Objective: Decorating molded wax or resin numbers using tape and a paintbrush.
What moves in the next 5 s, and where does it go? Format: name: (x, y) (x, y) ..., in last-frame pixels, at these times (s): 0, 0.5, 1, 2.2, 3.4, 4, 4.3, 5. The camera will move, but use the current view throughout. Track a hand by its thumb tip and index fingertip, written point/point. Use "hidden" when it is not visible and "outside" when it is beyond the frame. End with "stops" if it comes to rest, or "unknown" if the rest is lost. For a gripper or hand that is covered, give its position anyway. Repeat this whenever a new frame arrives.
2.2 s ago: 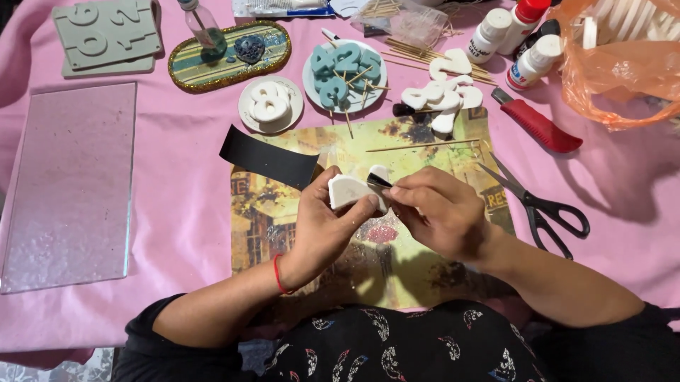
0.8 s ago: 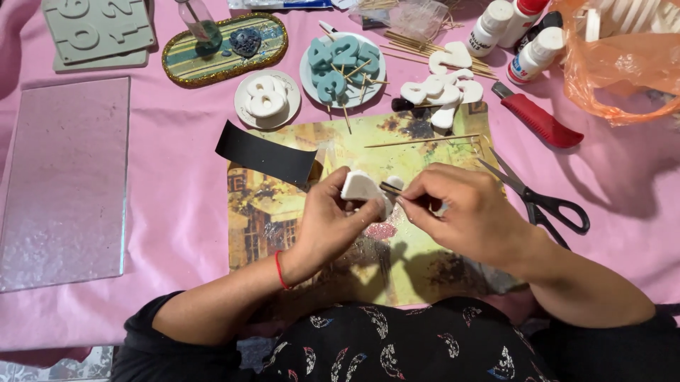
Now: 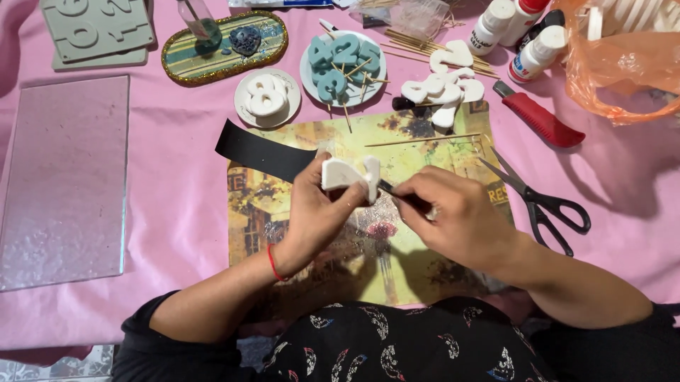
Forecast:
white molded number: (351, 176) (353, 180) (355, 180) (356, 179) (365, 187) (366, 176) (369, 175) (372, 190)
small folded black sandpaper piece: (388, 188) (389, 172) (376, 174) (376, 178) (379, 175) (384, 182) (402, 163) (374, 177)
left hand: (364, 184)/(355, 177) (368, 188)/(355, 184) (372, 190)/(360, 186) (377, 189)/(360, 184) (380, 192)/(379, 192) (370, 184)/(369, 183) (375, 186)/(373, 187) (383, 200)/(380, 199)
right hand: (400, 196)/(396, 193) (398, 183)/(398, 179) (387, 186)/(386, 184) (389, 189)/(389, 188) (396, 184)/(390, 179) (399, 190)/(395, 190) (418, 170)/(418, 165) (397, 186)/(384, 187)

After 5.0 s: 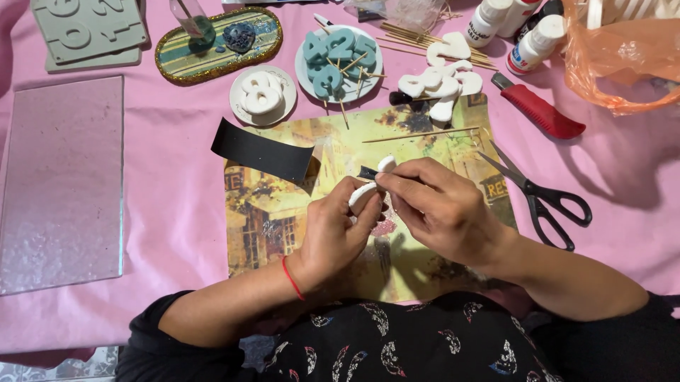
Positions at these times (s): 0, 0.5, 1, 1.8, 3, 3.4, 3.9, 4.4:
white molded number: (368, 187) (367, 183) (369, 176) (358, 175) (364, 170) (368, 187) stops
small folded black sandpaper piece: (369, 174) (369, 170) (417, 159) (381, 170) (392, 138) (380, 173) (388, 162) (397, 148)
left hand: (379, 197)/(377, 196) (375, 192)/(370, 195) (375, 192)/(369, 187) (363, 184)/(364, 185) (364, 179)/(368, 179) (376, 194)/(384, 186) (378, 194)/(383, 184) (372, 199)/(376, 172)
right hand: (392, 182)/(379, 184) (393, 178)/(380, 179) (441, 175)/(437, 165) (403, 172)/(400, 173) (413, 145)/(405, 150) (405, 158)/(396, 166) (413, 151)/(406, 155) (413, 139)/(409, 139)

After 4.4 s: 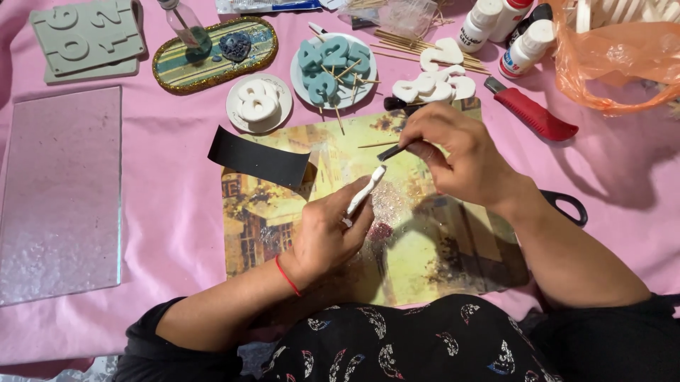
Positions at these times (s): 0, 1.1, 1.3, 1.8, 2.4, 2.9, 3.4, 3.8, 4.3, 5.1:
white molded number: (367, 190) (364, 191) (362, 194) (361, 193) (357, 190) (365, 193) (366, 193) (357, 189) (366, 189) (381, 197)
small folded black sandpaper piece: (390, 153) (381, 160) (372, 172) (369, 170) (368, 174) (393, 159) (396, 155) (394, 150) (385, 172) (380, 178)
left hand: (366, 203)/(370, 177) (365, 202)/(369, 198) (364, 200)/(369, 210) (365, 199)/(366, 205) (365, 197)/(361, 208) (364, 204)/(365, 171) (369, 209)/(369, 169) (365, 198)/(368, 189) (367, 195)/(364, 185) (378, 203)/(378, 202)
right hand: (406, 144)/(401, 144) (398, 163)/(395, 161) (388, 171)/(386, 170) (384, 175)/(381, 172) (386, 174)/(380, 173) (401, 155)/(395, 150) (410, 141)/(409, 143) (409, 154)/(400, 151) (397, 168)/(387, 167) (382, 172)/(379, 176)

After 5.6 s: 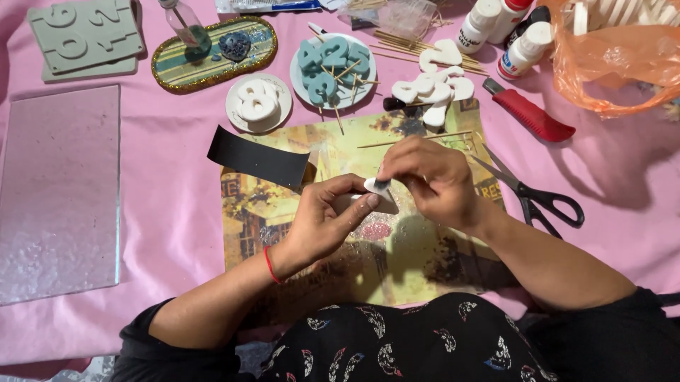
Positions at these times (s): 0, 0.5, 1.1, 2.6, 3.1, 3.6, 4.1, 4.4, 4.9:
white molded number: (377, 195) (377, 192) (380, 193) (372, 188) (373, 187) (371, 191) (362, 186) (363, 194) (366, 200)
small folded black sandpaper piece: (381, 183) (384, 182) (380, 178) (380, 174) (375, 170) (378, 173) (368, 205) (375, 216) (383, 170)
left hand: (377, 199)/(377, 196) (375, 196)/(376, 193) (376, 198)/(375, 196) (370, 196)/(376, 186) (369, 192)/(372, 190) (365, 189)/(369, 200) (359, 184)/(362, 201) (358, 189)/(359, 203) (360, 195)/(359, 206)
right hand: (388, 172)/(381, 179) (386, 176)/(381, 179) (387, 163)/(379, 171) (384, 175)/(380, 176) (379, 175)/(372, 170) (400, 156)/(381, 164) (373, 194)/(367, 202) (383, 202)/(371, 210) (396, 151)/(382, 163)

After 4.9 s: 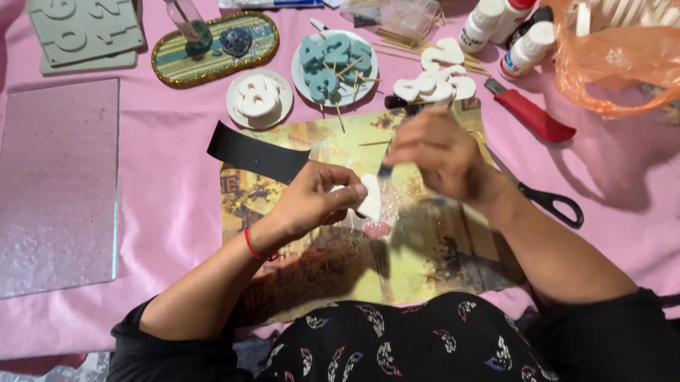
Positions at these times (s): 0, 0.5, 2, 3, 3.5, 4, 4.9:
white molded number: (368, 197) (362, 188) (357, 174) (365, 191) (366, 188) stops
small folded black sandpaper piece: (386, 168) (383, 162) (389, 184) (384, 176) (375, 185) (386, 157) (382, 175)
left hand: (362, 192)/(361, 204) (355, 181)/(354, 193) (363, 169)/(360, 166) (361, 176)/(377, 182) (360, 178)/(379, 185) (355, 178)/(370, 181) (365, 181)/(369, 170)
right hand: (399, 148)/(384, 160) (401, 150)/(383, 156) (401, 169)/(387, 178) (398, 157)/(381, 169) (381, 178)/(372, 182) (405, 139)/(393, 140) (392, 165)/(383, 170)

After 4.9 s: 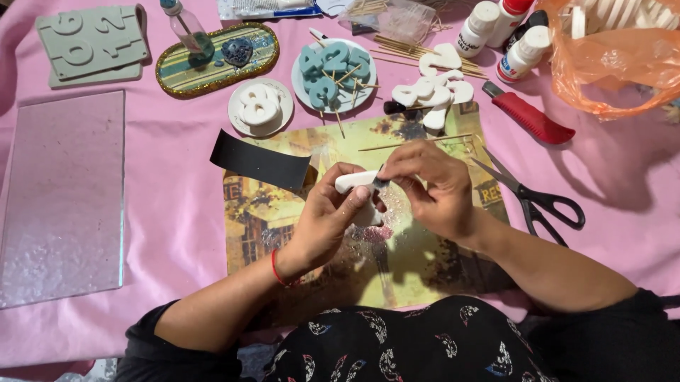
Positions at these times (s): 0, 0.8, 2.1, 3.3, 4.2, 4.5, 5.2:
white molded number: (361, 192) (367, 205) (358, 195) (357, 191) (362, 190) (363, 191) (366, 194)
small folded black sandpaper piece: (380, 180) (390, 162) (384, 196) (359, 205) (367, 203) (372, 200) (392, 159)
left hand: (364, 187)/(368, 176) (366, 192)/(371, 190) (365, 195)/(358, 189) (363, 195)/(354, 193) (363, 195)/(359, 193) (355, 189)/(357, 193) (361, 197)/(362, 197)
right hand: (390, 171)/(382, 176) (400, 157)/(385, 162) (399, 183)/(380, 192) (377, 192)/(355, 197) (389, 184)/(365, 195) (390, 185)/(369, 198) (414, 151)/(393, 152)

